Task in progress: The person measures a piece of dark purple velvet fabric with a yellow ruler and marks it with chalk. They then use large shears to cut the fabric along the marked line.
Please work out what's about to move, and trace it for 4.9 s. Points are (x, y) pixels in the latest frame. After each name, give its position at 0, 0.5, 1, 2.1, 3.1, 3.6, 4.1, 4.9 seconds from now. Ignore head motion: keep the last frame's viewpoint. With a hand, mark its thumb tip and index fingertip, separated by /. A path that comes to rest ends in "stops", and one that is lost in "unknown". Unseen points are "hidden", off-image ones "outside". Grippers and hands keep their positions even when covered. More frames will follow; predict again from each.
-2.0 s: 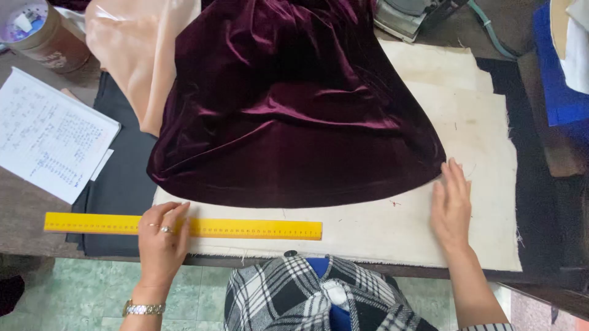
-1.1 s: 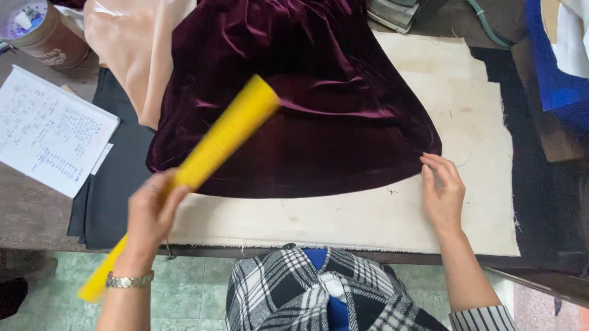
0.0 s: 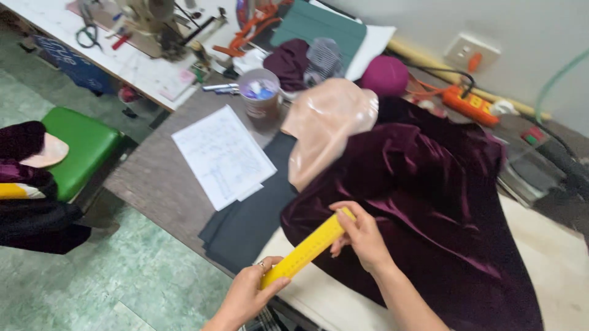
yellow ruler: (258, 287) (161, 263) (163, 230) (183, 196) (253, 281) outside stops
white tailor's chalk: hidden (261, 89) (250, 77) (275, 130) (366, 190) (346, 233) (338, 234) (331, 239)
left hand: (288, 278)/(285, 263) (172, 252)/(173, 245) (184, 223)/(188, 217) (221, 192)/(227, 187) (273, 267)/(271, 253) (293, 303)/(292, 277) stops
right hand: (337, 213)/(331, 210) (265, 87)/(268, 90) (247, 82)/(252, 83) (276, 129)/(275, 125) (368, 193)/(363, 188) (349, 233)/(342, 229) (339, 233)/(335, 229) (332, 239)/(329, 236)

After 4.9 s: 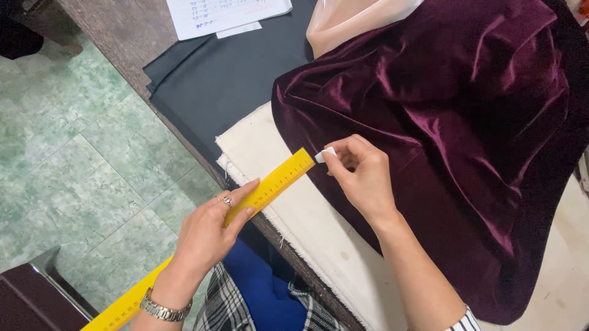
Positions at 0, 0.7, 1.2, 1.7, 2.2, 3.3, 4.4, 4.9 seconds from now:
yellow ruler: (198, 248) (194, 251) (179, 252) (200, 252) (223, 266) (223, 267) stops
white tailor's chalk: (325, 155) (314, 149) (373, 195) (379, 220) (387, 235) (384, 238) stops
left hand: (248, 212)/(257, 183) (247, 210)/(253, 181) (211, 221)/(212, 191) (230, 231)/(232, 201) (257, 241)/(262, 210) stops
right hand: (325, 155)/(323, 150) (314, 148)/(314, 155) (374, 194)/(374, 188) (381, 229)/(374, 214) (391, 240)/(382, 231) (389, 241)/(378, 237) stops

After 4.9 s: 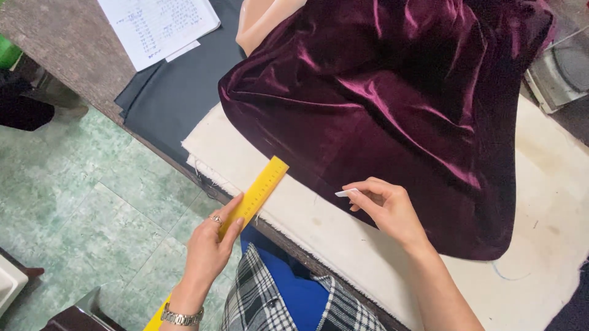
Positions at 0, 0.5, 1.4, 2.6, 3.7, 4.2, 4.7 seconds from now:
yellow ruler: (213, 248) (213, 249) (213, 248) (167, 187) (179, 135) (181, 135) (186, 138)
white tailor's chalk: (346, 192) (346, 193) (346, 193) (369, 204) (349, 185) stops
left hand: (240, 220)/(241, 194) (242, 220)/(242, 194) (242, 221)/(243, 195) (243, 199)/(243, 193) (240, 170)/(236, 156) (242, 171)/(243, 157) (251, 166)/(256, 148)
right hand: (350, 195)/(342, 191) (350, 195)/(342, 191) (349, 195)/(342, 192) (373, 206)/(368, 203) (354, 187)/(352, 183) (355, 185)/(350, 181) (356, 183)/(349, 180)

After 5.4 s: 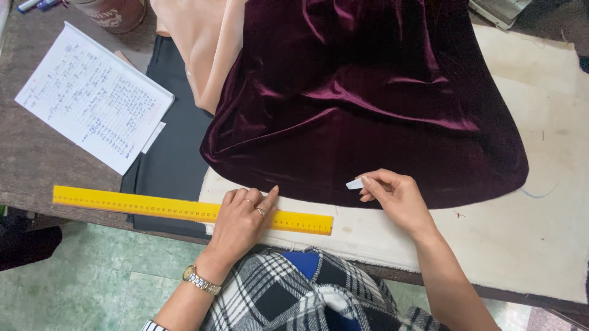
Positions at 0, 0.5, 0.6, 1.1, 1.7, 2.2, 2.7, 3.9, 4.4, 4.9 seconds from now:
white tailor's chalk: (355, 184) (354, 185) (354, 185) (353, 185) (251, 142) outside hidden hidden hidden hidden
left hand: (273, 207)/(278, 190) (244, 196)/(243, 181) (243, 196)/(243, 180) (249, 199)/(251, 185) (239, 149)/(241, 150) outside (93, 190)/(96, 217) unknown
right hand: (364, 180)/(357, 181) (363, 181)/(356, 181) (362, 180)/(356, 180) (361, 181)/(355, 182) (292, 181)/(283, 175) (359, 182)/(350, 184) (249, 148)/(273, 167) outside outside outside

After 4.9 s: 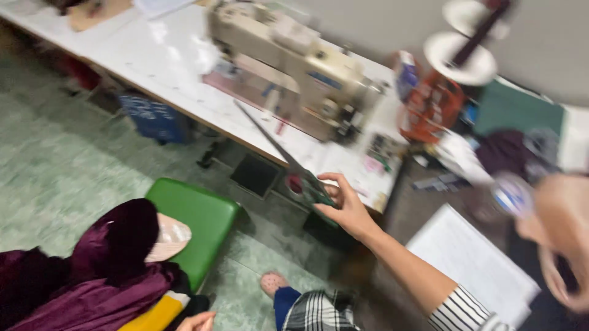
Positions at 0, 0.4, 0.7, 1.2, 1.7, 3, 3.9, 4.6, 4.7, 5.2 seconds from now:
large green-handled shears: (296, 167) outside outside outside outside outside outside outside outside outside
left hand: (213, 324)/(217, 312) outside outside outside outside outside outside outside outside outside
right hand: (316, 204)/(318, 181) outside outside outside outside outside outside outside outside outside

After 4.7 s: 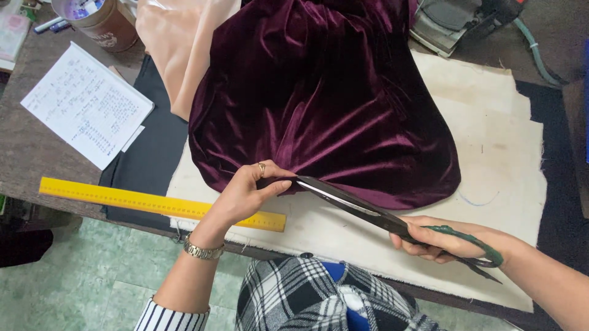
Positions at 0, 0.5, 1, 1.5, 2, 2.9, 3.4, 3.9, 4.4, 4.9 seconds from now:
right hand: (404, 226)/(397, 251) (404, 227)/(401, 252) (403, 231)/(399, 251) (408, 233)/(402, 253) (408, 231)/(400, 254) (394, 236)/(399, 250) (394, 240)/(398, 246) (397, 241)/(409, 248) stops

